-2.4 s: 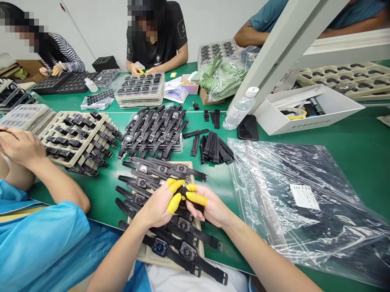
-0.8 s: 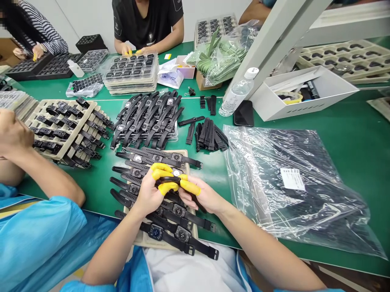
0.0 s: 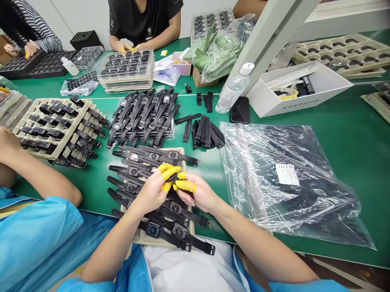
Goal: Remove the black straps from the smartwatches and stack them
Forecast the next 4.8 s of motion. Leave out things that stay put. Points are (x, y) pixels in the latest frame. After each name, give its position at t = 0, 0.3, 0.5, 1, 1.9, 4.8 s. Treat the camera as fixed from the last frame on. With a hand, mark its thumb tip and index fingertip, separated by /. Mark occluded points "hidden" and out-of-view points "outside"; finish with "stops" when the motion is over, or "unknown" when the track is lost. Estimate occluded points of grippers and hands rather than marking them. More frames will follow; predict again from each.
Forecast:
black smartwatch with straps: (174, 178) (175, 177) (172, 179) (172, 181) (152, 213) hidden
beige tray of strapped smartwatches: (157, 196) (157, 196) (157, 196) (157, 196) (157, 196) (163, 138)
left hand: (169, 181)/(180, 169) (170, 183)/(180, 167) (171, 184)/(180, 168) (172, 187)/(181, 172) (115, 204)/(126, 203) unknown
right hand: (175, 182)/(177, 186) (176, 178)/(179, 184) (176, 179)/(179, 184) (174, 182)/(179, 187) (168, 204)/(167, 205) (226, 128)/(209, 138)

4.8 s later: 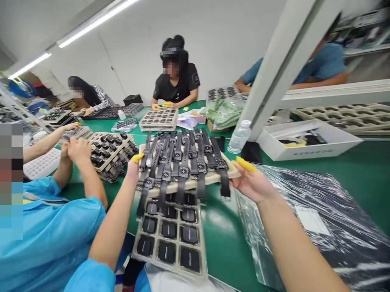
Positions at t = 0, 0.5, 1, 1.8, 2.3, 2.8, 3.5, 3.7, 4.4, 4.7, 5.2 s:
beige tray of strapped smartwatches: (183, 161) (169, 141) (170, 142) (169, 146) (166, 147) stops
right hand: (230, 161)/(218, 167) (189, 149)/(191, 151) (186, 155)/(188, 158) (209, 155)/(213, 158) (220, 165)/(224, 161) (219, 165)/(222, 162) (216, 165)/(218, 159) (207, 175)/(208, 163) (209, 171)/(209, 165) (209, 170)/(210, 165) (212, 163)/(210, 165)

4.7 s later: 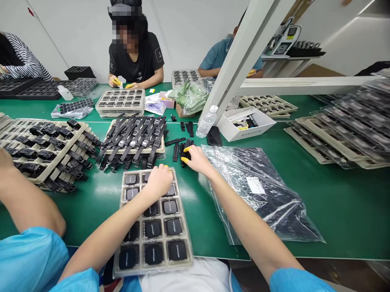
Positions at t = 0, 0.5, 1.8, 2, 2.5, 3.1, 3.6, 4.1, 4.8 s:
black smartwatch body: (169, 174) (167, 177) (178, 169) (177, 169) (177, 169) (178, 166) (178, 168) (178, 169) (174, 165)
black watch strap pair: hidden (187, 152) (185, 184) (185, 183) (185, 182) (186, 181) (186, 181) (185, 180) (187, 186)
left hand: (167, 180)/(169, 180) (168, 176)/(166, 176) (175, 173)/(184, 165) (173, 175)/(184, 167) (173, 174)/(184, 168) (178, 174)/(183, 166) (177, 175)/(181, 171) (175, 178)/(177, 176) (177, 167)/(176, 166)
right hand: (183, 158)/(183, 153) (186, 152)/(183, 153) (178, 170)/(179, 178) (177, 171)/(179, 179) (179, 170)/(180, 178) (182, 165)/(185, 171) (181, 166)/(183, 170) (181, 166)/(182, 170) (180, 166)/(183, 182)

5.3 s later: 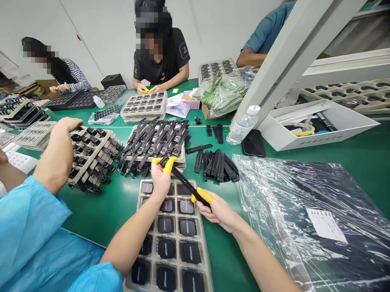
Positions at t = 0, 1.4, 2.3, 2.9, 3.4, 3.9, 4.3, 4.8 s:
black smartwatch body: (165, 163) (201, 183) (200, 184) (186, 175) (185, 185) stops
black watch strap pair: (190, 187) (205, 197) (206, 199) (200, 183) (199, 191) (201, 195) stops
black watch strap pair: hidden hidden hidden hidden hidden hidden (223, 176) (252, 177)
left hand: (171, 158)/(162, 160) (196, 184)/(209, 176) (198, 186)/(208, 178) (180, 176)/(184, 169) (171, 179)/(173, 179) (166, 188)/(166, 185) (166, 191)/(163, 188) (164, 186)/(165, 186)
right hand: (194, 189)/(194, 201) (204, 184)/(206, 188) (201, 183)/(204, 190) (202, 189)/(200, 190) (204, 192)/(203, 193) (217, 181)/(218, 169) (221, 178)/(216, 171) (258, 171)/(256, 169)

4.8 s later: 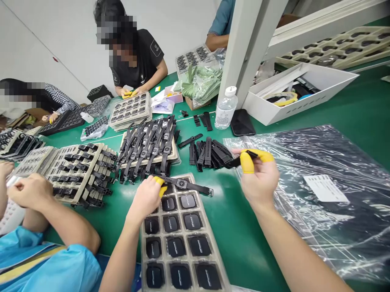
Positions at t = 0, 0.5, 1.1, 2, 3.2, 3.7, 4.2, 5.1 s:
black smartwatch body: (166, 188) (193, 177) (193, 181) (194, 178) (194, 181) (186, 177) (171, 168) (191, 177)
black watch strap pair: (240, 160) (206, 196) (206, 197) (207, 191) (205, 192) (209, 199) (193, 187) (200, 202)
left hand: (161, 188)/(163, 187) (191, 184)/(200, 173) (189, 185)/(200, 175) (192, 182)/(199, 170) (192, 183)/(201, 177) (192, 179)/(191, 173) (174, 166)/(171, 167) (191, 179)/(196, 168)
right hand: (243, 153)/(243, 151) (193, 183)/(195, 188) (192, 184)/(196, 192) (196, 177)/(201, 176) (196, 177)/(201, 177) (196, 177)/(199, 190) (190, 184)/(192, 192) (192, 183)/(197, 186)

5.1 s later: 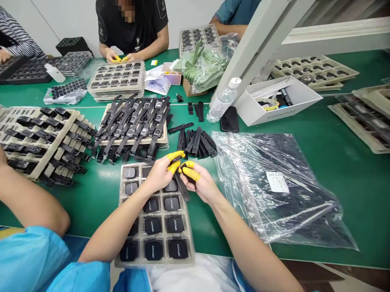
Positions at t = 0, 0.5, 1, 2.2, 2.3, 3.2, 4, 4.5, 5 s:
black smartwatch body: (179, 162) (182, 164) (187, 164) (150, 174) (150, 171) stops
black smartwatch body: hidden hidden hidden hidden hidden (131, 173) (180, 163) (180, 167) (181, 163)
black watch strap pair: (183, 186) (185, 180) (182, 178) (166, 176) (166, 173) (164, 176) hidden hidden hidden
black watch strap pair: hidden hidden hidden hidden hidden (196, 150) (190, 180) (194, 187) (197, 186)
left hand: (179, 164)/(185, 154) (176, 166)/(189, 157) (178, 169)/(188, 158) (134, 168)/(139, 169) (130, 165)/(137, 167) (128, 176)/(130, 175) (177, 169)/(187, 158) (175, 171)/(187, 162) (179, 168)/(187, 157)
right hand: (181, 168)/(183, 171) (184, 167)/(186, 170) (184, 164)/(187, 169) (170, 175)/(169, 172) (167, 175)/(168, 173) (193, 150)/(190, 146) (185, 170)/(185, 178) (184, 168)/(183, 174) (187, 163)/(187, 165)

